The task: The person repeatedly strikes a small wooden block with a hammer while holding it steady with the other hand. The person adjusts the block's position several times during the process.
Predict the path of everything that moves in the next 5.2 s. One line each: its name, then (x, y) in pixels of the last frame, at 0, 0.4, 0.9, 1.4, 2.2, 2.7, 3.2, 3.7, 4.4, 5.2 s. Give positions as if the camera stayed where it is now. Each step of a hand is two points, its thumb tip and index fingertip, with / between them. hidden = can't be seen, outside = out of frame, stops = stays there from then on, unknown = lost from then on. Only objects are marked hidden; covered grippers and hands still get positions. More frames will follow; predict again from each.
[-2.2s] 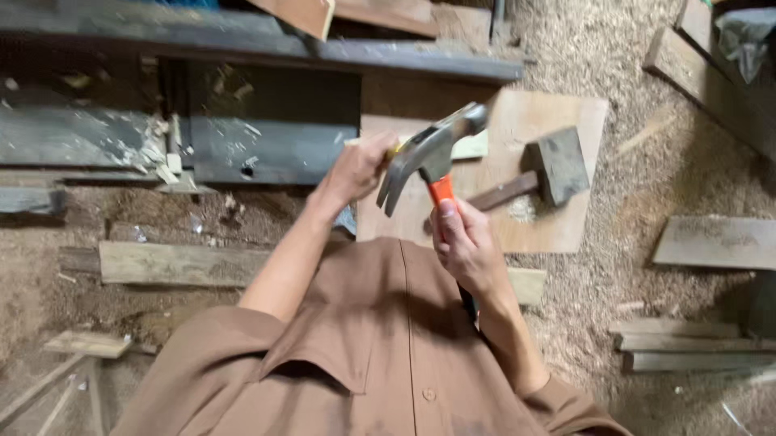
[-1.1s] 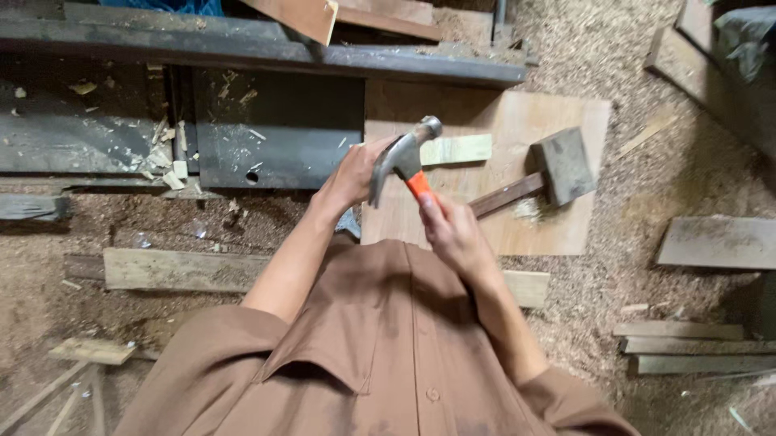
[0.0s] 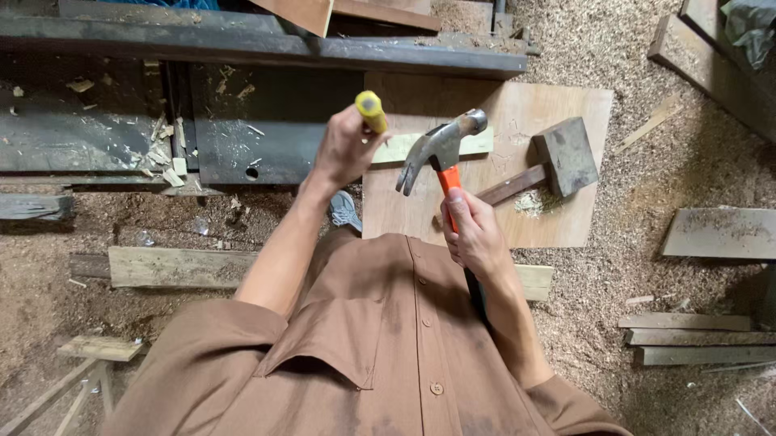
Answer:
claw hammer with orange and black handle: (450, 180) (457, 179) (456, 178) (429, 170) (434, 171) (429, 165) (431, 168) (447, 177) (431, 167) (431, 171)
yellow-handled chisel: (372, 114) (390, 129) (403, 141) hidden hidden hidden hidden (407, 137) hidden hidden
left hand: (393, 131)/(383, 123) (404, 147)/(392, 127) (407, 155)/(403, 128) (408, 157)/(408, 138) (413, 159)/(414, 132) (413, 157)/(419, 126) (409, 154)/(416, 130) (405, 153)/(414, 139) (417, 158)/(421, 130) (414, 159)/(412, 137)
right hand: (455, 192)/(449, 221) (463, 191)/(454, 219) (461, 188)/(451, 217) (432, 183)/(434, 214) (436, 179)/(436, 210) (434, 174)/(434, 205) (435, 182)/(437, 208) (453, 191)/(449, 219) (436, 177)/(439, 208) (434, 179)/(437, 202)

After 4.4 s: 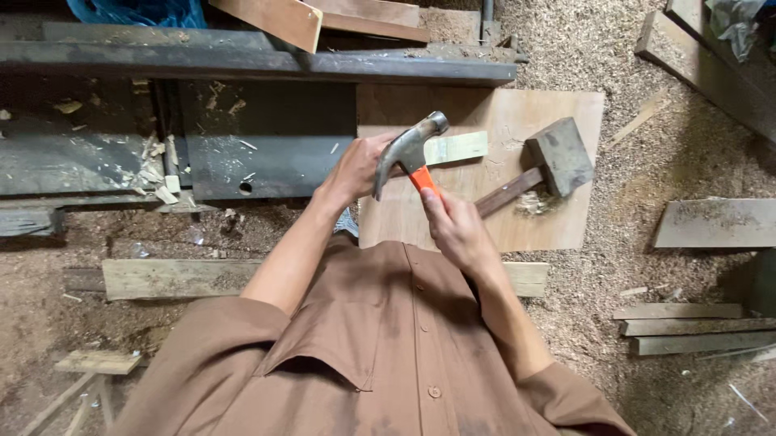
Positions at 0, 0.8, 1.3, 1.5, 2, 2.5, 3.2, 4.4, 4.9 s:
claw hammer with orange and black handle: (421, 180) (422, 184) (423, 185) (462, 203) (451, 193) (447, 203) (445, 206) (436, 195) (439, 206)
yellow-handled chisel: hidden hidden hidden (407, 154) (383, 136) (383, 148) (393, 164) hidden hidden
left hand: (408, 170)/(410, 142) (404, 171)/(402, 149) (400, 166)/(403, 154) (402, 170)/(402, 155) (393, 164)/(384, 150) (397, 171)/(392, 159) (396, 181)/(402, 161) (389, 172)/(409, 155) (385, 173)/(408, 153)
right hand: (426, 191)/(431, 220) (424, 193)/(429, 214) (428, 194)/(433, 221) (461, 211)/(446, 231) (458, 210)/(452, 233) (454, 216)/(448, 242) (453, 219)/(444, 243) (441, 209)/(429, 223) (446, 223)/(431, 239)

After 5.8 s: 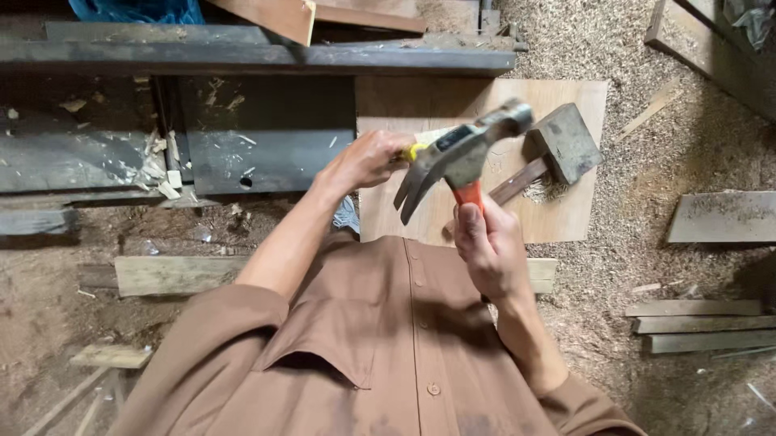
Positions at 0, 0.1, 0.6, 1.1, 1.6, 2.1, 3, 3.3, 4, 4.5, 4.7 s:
claw hammer with orange and black handle: (467, 195) (447, 185) (428, 179) (456, 185) (458, 181) (451, 184) (434, 175) (422, 172) (451, 170) stops
yellow-handled chisel: (411, 153) (410, 151) (403, 145) (396, 138) (387, 121) (390, 140) hidden hidden (395, 126) stops
left hand: (404, 166)/(410, 154) (395, 164)/(410, 153) (405, 167)/(413, 153) (390, 154)/(392, 145) (405, 147)/(391, 131) (395, 157)/(392, 144) (397, 159)/(405, 145) (403, 160)/(412, 140) (408, 144)/(407, 127) (406, 143)/(400, 125) (404, 138)/(411, 118)
right hand: (463, 200)/(455, 226) (446, 193)/(437, 214) (429, 187)/(438, 216) (457, 194)/(454, 222) (462, 192)/(455, 220) (457, 195)/(451, 225) (437, 185)/(437, 218) (427, 183)/(437, 213) (456, 185)/(452, 213) (455, 188)/(451, 218) (456, 190)/(451, 220)

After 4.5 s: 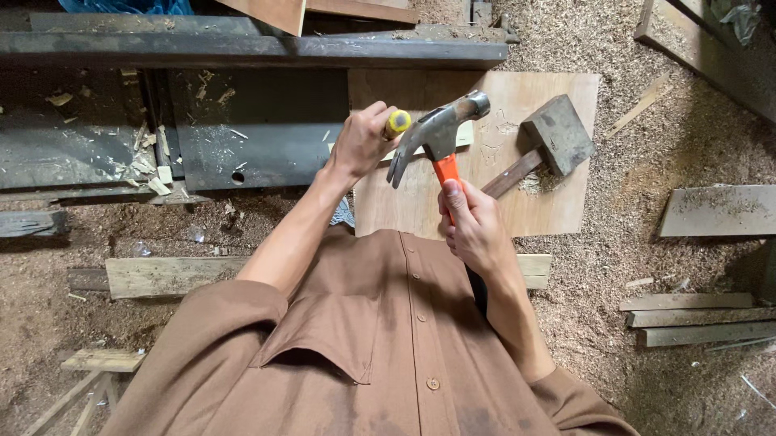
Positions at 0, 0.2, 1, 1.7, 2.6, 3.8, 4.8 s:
claw hammer with orange and black handle: (446, 170) (445, 168) (415, 151) (424, 165) (419, 171) (429, 167) (436, 158)
left hand: (401, 139)/(395, 121) (399, 133)/(405, 114) (401, 140)/(400, 116) (402, 148)/(412, 116) (399, 152)/(408, 126) (411, 148)/(413, 128) (407, 131)/(398, 122)
right hand: (450, 182)/(446, 212) (452, 183)/(447, 213) (421, 159)/(424, 191) (424, 173)/(427, 188) (422, 178)/(429, 203) (432, 183)/(433, 211) (433, 180)/(434, 195)

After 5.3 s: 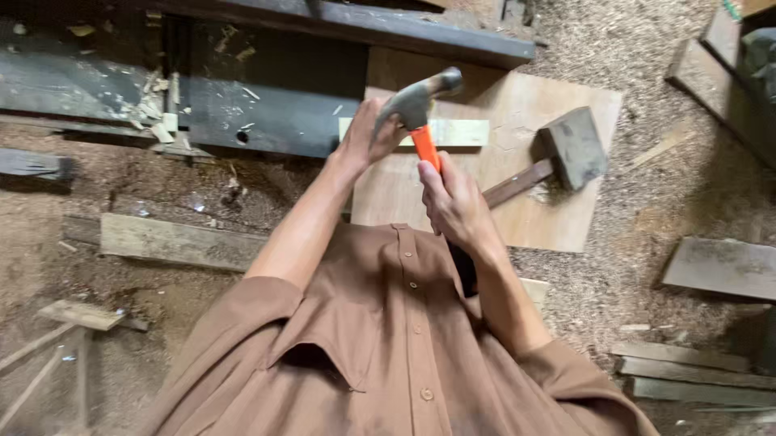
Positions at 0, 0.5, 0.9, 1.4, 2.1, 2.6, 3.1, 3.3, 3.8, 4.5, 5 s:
claw hammer with orange and black handle: (424, 145) (441, 160) (439, 157) (451, 163) (487, 192) (461, 193) (463, 192) (445, 173) (431, 173) (436, 184) (428, 175)
left hand: (411, 121)/(414, 111) (414, 131)/(415, 116) (412, 131)/(416, 106) (419, 132)/(413, 115) (423, 151)/(410, 140) (409, 149)/(404, 144) (413, 136)/(412, 139) (414, 154)/(419, 136) (403, 149)/(410, 143) (402, 155)/(414, 144) (410, 143)/(413, 140)
right hand: (427, 166)/(430, 186) (440, 179)/(435, 198) (438, 175)/(438, 194) (446, 180)/(441, 193) (482, 204)/(474, 220) (461, 209)/(456, 228) (466, 215)/(462, 232) (443, 193)/(442, 210) (433, 196)/(438, 217) stops

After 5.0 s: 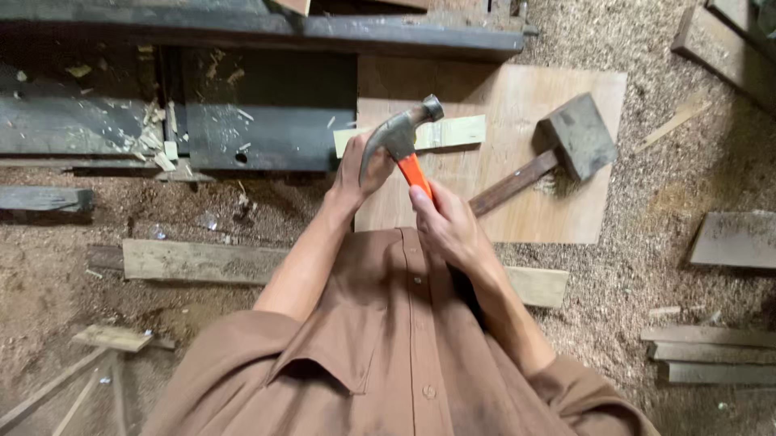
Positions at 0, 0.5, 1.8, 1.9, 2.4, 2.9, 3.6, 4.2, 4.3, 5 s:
claw hammer with orange and black handle: (412, 172) (428, 178) (433, 193) (420, 175) (482, 169) (471, 174) (460, 180) (430, 175) (436, 173) (426, 181)
yellow-handled chisel: hidden (399, 154) hidden hidden (382, 127) (407, 140) hidden hidden hidden (430, 152)
left hand: (397, 139)/(401, 135) (399, 155)/(400, 123) (400, 152)/(397, 143) (398, 152)/(405, 124) (400, 138)/(393, 126) (416, 151)/(415, 137) (406, 148)/(415, 136) (399, 152)/(424, 124) (402, 156)/(422, 125) (398, 168)/(414, 129)
right hand: (417, 196)/(422, 216) (432, 193)/(428, 213) (433, 206)/(424, 222) (429, 197)/(426, 217) (484, 187)/(465, 208) (477, 191)/(459, 212) (466, 193)/(451, 214) (434, 193)/(435, 215) (440, 190)/(445, 214) (432, 198)/(435, 213)

